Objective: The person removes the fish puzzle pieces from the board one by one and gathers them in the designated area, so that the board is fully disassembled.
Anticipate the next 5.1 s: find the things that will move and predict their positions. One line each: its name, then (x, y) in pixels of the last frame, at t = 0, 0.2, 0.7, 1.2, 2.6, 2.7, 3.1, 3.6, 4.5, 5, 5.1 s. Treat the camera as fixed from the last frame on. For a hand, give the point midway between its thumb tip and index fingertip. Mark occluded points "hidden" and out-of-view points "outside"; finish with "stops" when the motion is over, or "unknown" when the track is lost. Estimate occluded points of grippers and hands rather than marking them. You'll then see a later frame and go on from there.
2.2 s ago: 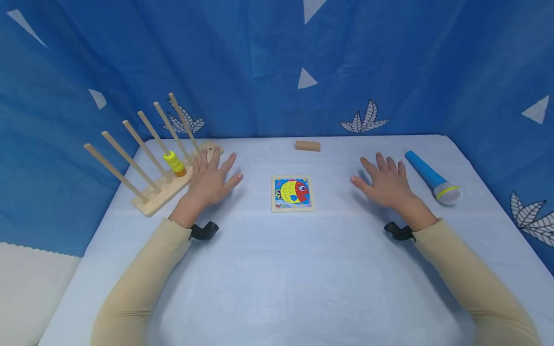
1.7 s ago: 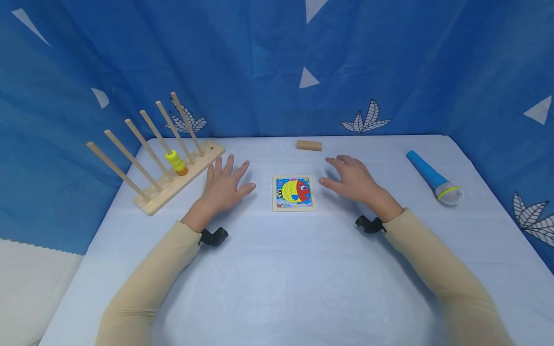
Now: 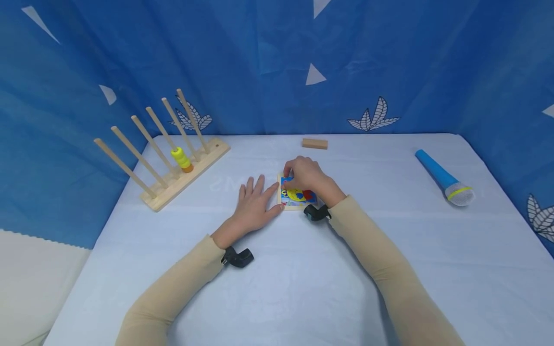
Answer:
blue corner puzzle piece: (287, 180) (287, 180) (287, 180) (288, 180) (287, 178) (288, 178) (288, 178) (287, 177) (332, 173) stops
right hand: (283, 183) (283, 183) (282, 183) (283, 182) (282, 181) (282, 181) (283, 181) (283, 178) (330, 168) stops

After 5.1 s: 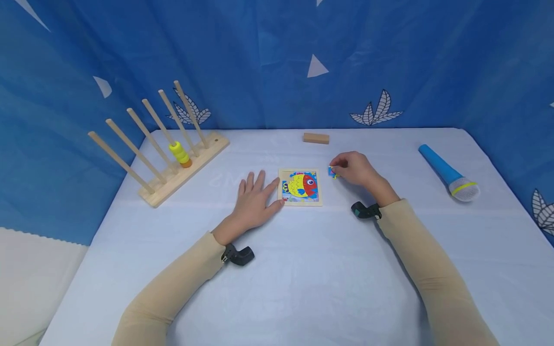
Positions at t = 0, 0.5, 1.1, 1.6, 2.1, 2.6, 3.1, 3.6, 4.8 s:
right hand: (333, 168) (334, 168) (334, 168) (334, 162) (297, 155) (296, 170) (296, 179) stops

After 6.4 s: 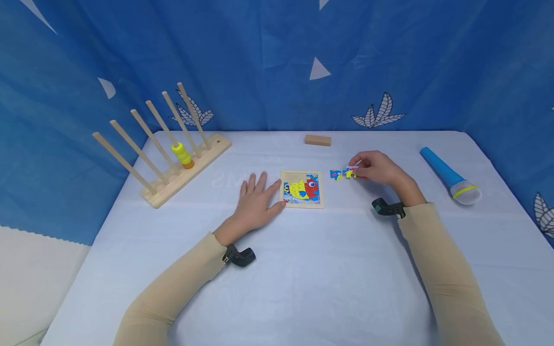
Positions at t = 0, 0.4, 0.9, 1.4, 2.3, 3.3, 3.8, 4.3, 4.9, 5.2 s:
right hand: (354, 170) (352, 172) (353, 173) (354, 172) (353, 169) (353, 164) (315, 167) (311, 177) (309, 181) (309, 181)

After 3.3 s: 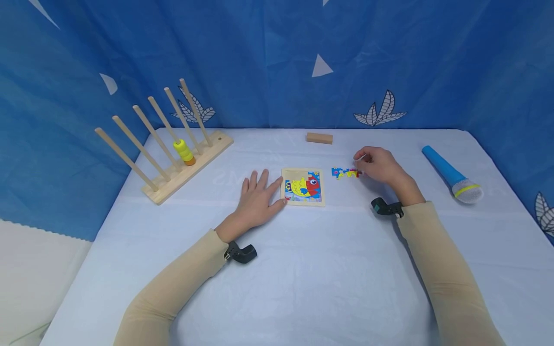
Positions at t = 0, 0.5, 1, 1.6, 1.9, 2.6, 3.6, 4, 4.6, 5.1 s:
red and blue fish-eye puzzle piece: (314, 178) (314, 178) (314, 178) (314, 175) (314, 176) (315, 175) (313, 175) (312, 174) (347, 162) (369, 170)
right hand: (355, 162) (316, 165) (313, 175) (311, 179) (310, 179) (311, 178) (311, 177) (311, 174) (346, 162) (369, 166)

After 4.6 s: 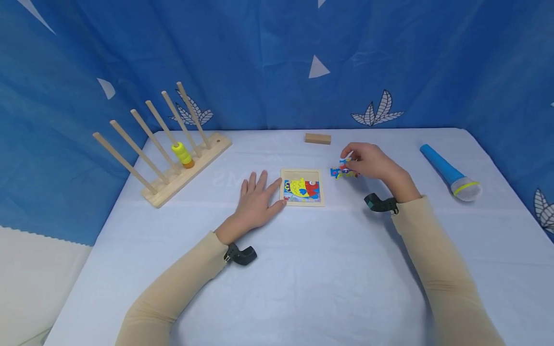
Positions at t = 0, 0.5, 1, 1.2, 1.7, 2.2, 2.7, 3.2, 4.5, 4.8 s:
red and blue fish-eye puzzle piece: (345, 162) (368, 170) (365, 173) stops
right hand: (344, 162) (368, 166) (367, 169) (366, 169) (366, 169) (366, 168) (366, 168) (366, 169) (365, 165) (340, 162)

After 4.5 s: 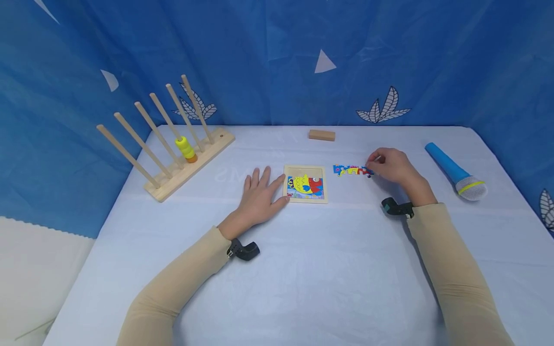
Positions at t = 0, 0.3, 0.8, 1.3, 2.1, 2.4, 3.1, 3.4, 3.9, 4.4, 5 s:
blue and yellow fish-tail puzzle piece: (293, 184) (293, 184) (293, 184) (293, 182) (293, 181) (293, 181) (294, 179) (298, 173) (340, 171) (341, 181) (339, 182)
right hand: (369, 163) (345, 159) (291, 175) (291, 184) (291, 184) (292, 184) (294, 182) (301, 172) (341, 170) (343, 180) (343, 181)

